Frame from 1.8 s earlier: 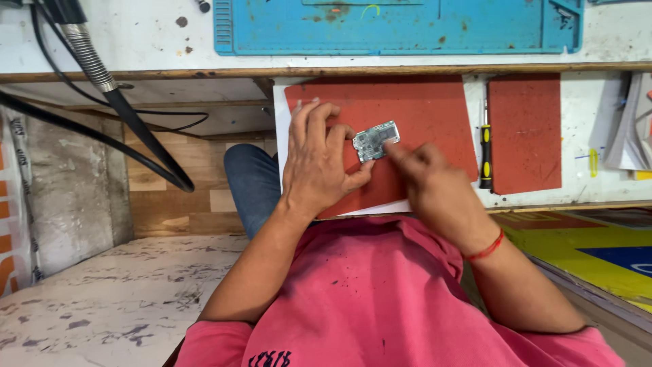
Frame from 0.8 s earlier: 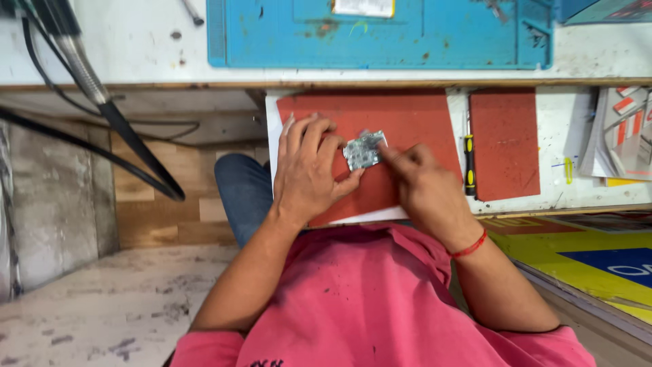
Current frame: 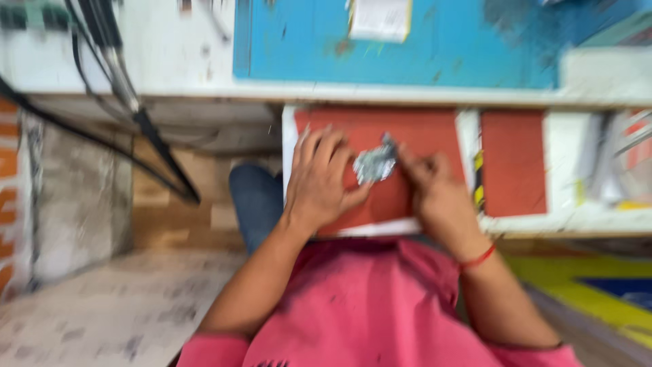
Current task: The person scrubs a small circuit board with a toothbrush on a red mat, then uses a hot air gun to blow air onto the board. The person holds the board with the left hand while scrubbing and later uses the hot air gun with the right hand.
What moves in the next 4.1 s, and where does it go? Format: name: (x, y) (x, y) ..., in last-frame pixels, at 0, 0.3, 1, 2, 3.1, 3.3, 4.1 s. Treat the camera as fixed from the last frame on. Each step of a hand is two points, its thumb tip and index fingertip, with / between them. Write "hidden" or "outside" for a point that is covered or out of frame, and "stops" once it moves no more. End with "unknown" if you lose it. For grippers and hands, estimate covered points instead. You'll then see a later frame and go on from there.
purple and teal toothbrush: (392, 145) (385, 157) (389, 146) (385, 155) (396, 140) (397, 149) (383, 150)

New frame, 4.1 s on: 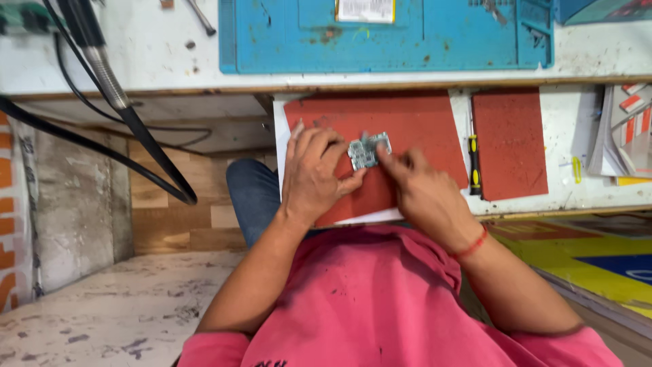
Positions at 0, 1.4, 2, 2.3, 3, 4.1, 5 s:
purple and teal toothbrush: (374, 145) (379, 147) (367, 157) (364, 158) (362, 157) (387, 140) (362, 162)

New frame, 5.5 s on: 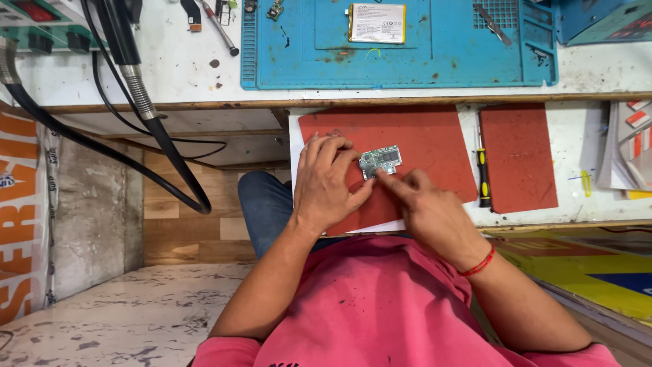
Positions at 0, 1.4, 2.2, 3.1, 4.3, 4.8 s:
purple and teal toothbrush: (373, 169) (375, 165) (381, 158) (375, 164) (371, 170) (385, 157)

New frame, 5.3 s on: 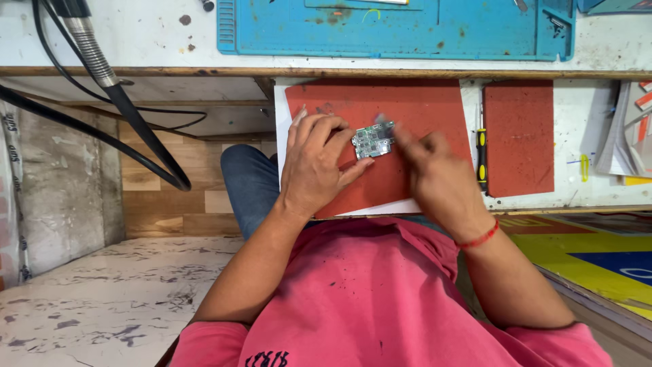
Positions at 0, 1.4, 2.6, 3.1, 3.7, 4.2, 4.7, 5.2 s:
purple and teal toothbrush: (387, 124) (369, 150) (512, 147) (505, 135) stops
black hot air gun with hose: (70, 8) (70, 8) (273, 108) (353, 191) (303, 193) (302, 178) (303, 191) (312, 193)
left hand: (366, 162)/(352, 131) (362, 159)/(347, 124) (274, 129)/(239, 105) (365, 246)/(326, 186) (322, 179)/(323, 157) (329, 177)/(325, 151) (324, 177)/(321, 158) (334, 182)/(332, 165)
right hand: (412, 165)/(391, 135) (401, 176)/(370, 142) (416, 174)/(454, 144) (369, 187)/(368, 158) (407, 163)/(410, 133) (399, 150)/(390, 118) stops

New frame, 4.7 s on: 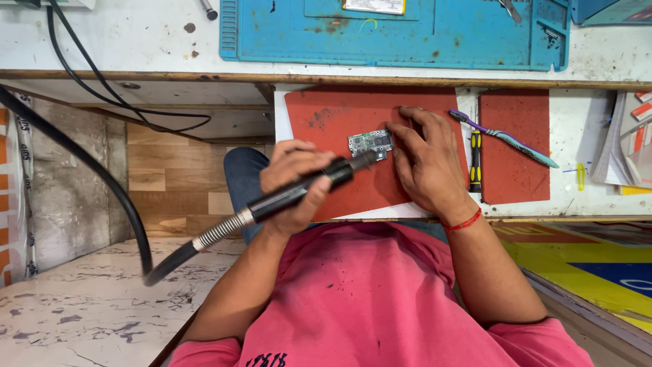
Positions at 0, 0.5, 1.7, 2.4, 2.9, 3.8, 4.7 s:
black hot air gun with hose: (305, 189) (313, 191) (299, 175) (296, 176) (305, 177) (309, 183) (307, 189)

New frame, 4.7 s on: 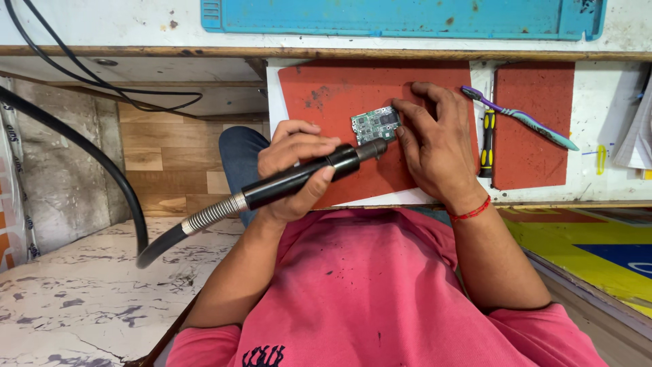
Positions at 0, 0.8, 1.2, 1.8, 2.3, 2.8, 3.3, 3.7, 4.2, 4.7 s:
black hot air gun with hose: (305, 176) (297, 164) (299, 170) (298, 182) (289, 170) (298, 170) (296, 164) (306, 172) (297, 169) (302, 178)
left hand: (332, 167)/(329, 145) (329, 160)/(323, 139) (324, 159)/(322, 139) (321, 167)/(317, 145) (318, 160)/(313, 139) (329, 166)/(325, 143) (326, 157)/(317, 133) (336, 168)/(329, 144) (326, 161)/(319, 140) (330, 172)/(326, 151)
right hand: (400, 130)/(396, 103) (401, 128)/(399, 101) (395, 150)/(389, 105) (397, 142)/(396, 106) (400, 143)/(395, 107) (400, 140)/(400, 105) (400, 141)/(396, 108) (398, 141)/(395, 112) stops

